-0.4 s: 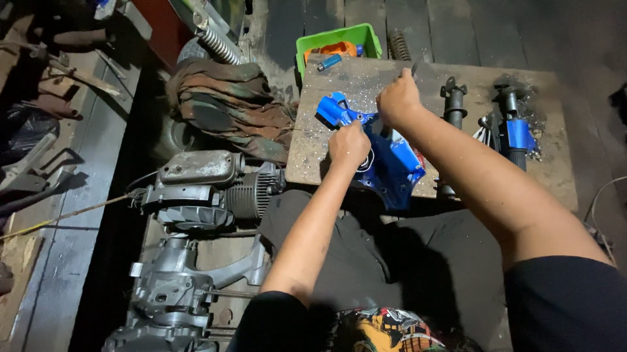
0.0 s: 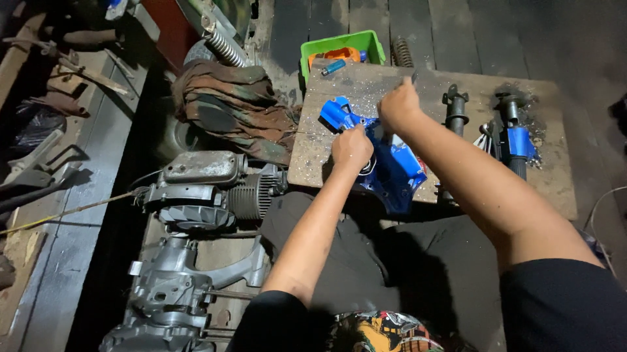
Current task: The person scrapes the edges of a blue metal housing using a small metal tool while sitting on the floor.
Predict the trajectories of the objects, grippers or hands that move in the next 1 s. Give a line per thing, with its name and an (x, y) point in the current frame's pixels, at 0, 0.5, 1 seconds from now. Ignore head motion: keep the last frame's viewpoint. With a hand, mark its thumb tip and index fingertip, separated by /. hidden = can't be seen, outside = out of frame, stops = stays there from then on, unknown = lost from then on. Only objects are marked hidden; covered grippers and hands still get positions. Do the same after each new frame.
right hand: (392, 124)/(398, 113) (381, 139)/(391, 106) (385, 148)/(387, 112)

